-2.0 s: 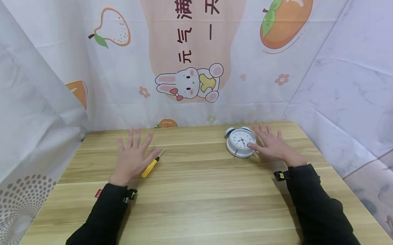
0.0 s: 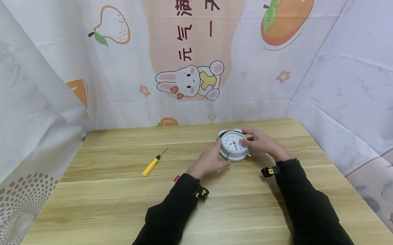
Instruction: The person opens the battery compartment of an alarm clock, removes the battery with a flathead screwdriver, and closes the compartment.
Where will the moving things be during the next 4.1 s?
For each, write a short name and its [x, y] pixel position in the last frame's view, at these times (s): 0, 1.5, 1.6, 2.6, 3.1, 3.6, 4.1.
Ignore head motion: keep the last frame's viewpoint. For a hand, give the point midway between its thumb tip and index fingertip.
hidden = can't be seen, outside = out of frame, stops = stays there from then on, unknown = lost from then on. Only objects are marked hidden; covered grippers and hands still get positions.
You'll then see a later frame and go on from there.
white twin-bell alarm clock: [233, 146] [220, 153] [220, 153] [218, 152] [217, 152] [217, 151] [215, 147]
left hand: [229, 150] [216, 159] [216, 159] [215, 160] [214, 159] [213, 159] [211, 156]
right hand: [244, 136] [231, 147] [231, 147] [226, 147] [225, 146] [226, 144] [225, 140]

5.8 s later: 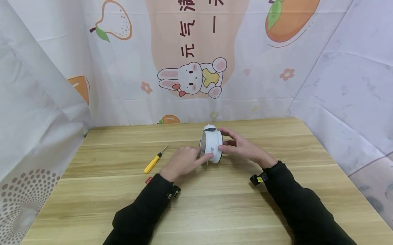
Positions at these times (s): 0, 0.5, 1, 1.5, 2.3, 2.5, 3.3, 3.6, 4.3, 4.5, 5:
white twin-bell alarm clock: [211, 145] [209, 144] [208, 144] [202, 146] [202, 146] [202, 146] [202, 146] [203, 146] stops
left hand: [209, 159] [207, 160] [207, 155] [205, 139] [204, 139] [203, 138] [201, 135] [201, 136] [204, 144] [202, 146] [202, 149]
right hand: [222, 139] [218, 142] [217, 148] [216, 151] stops

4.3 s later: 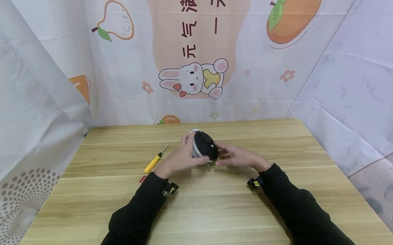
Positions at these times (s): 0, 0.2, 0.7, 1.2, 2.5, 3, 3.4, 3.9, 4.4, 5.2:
left hand: [205, 144] [203, 147] [203, 149] [200, 151] stops
right hand: [217, 152] [217, 152] [217, 151] [216, 151] [220, 149] [212, 149] [208, 154] [208, 157] stops

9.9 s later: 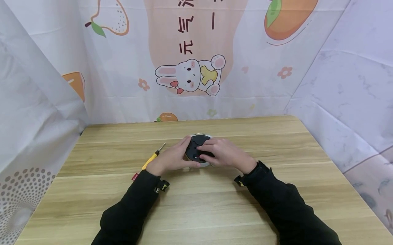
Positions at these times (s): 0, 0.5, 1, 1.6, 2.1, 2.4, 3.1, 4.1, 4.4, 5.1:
black battery cover: [203, 153] [202, 152] [201, 153] [201, 152] [208, 142] [221, 135] [242, 134] [247, 135] [246, 135] [243, 138]
right hand: [202, 155] [203, 152] [204, 153] [204, 153] [213, 143] [227, 135] [247, 135] [253, 136] [252, 137] [248, 139]

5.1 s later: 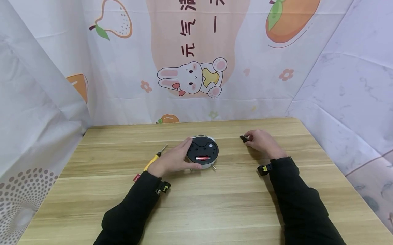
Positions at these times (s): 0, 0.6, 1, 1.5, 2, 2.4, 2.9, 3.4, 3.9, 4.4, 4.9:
yellow-handled screwdriver: [155, 159] [155, 159] [155, 159] [155, 159] [155, 159] [155, 159] [157, 158] [159, 154] [162, 149] [163, 147] [165, 143]
right hand: [250, 141] [242, 132] [222, 135] [215, 144] stops

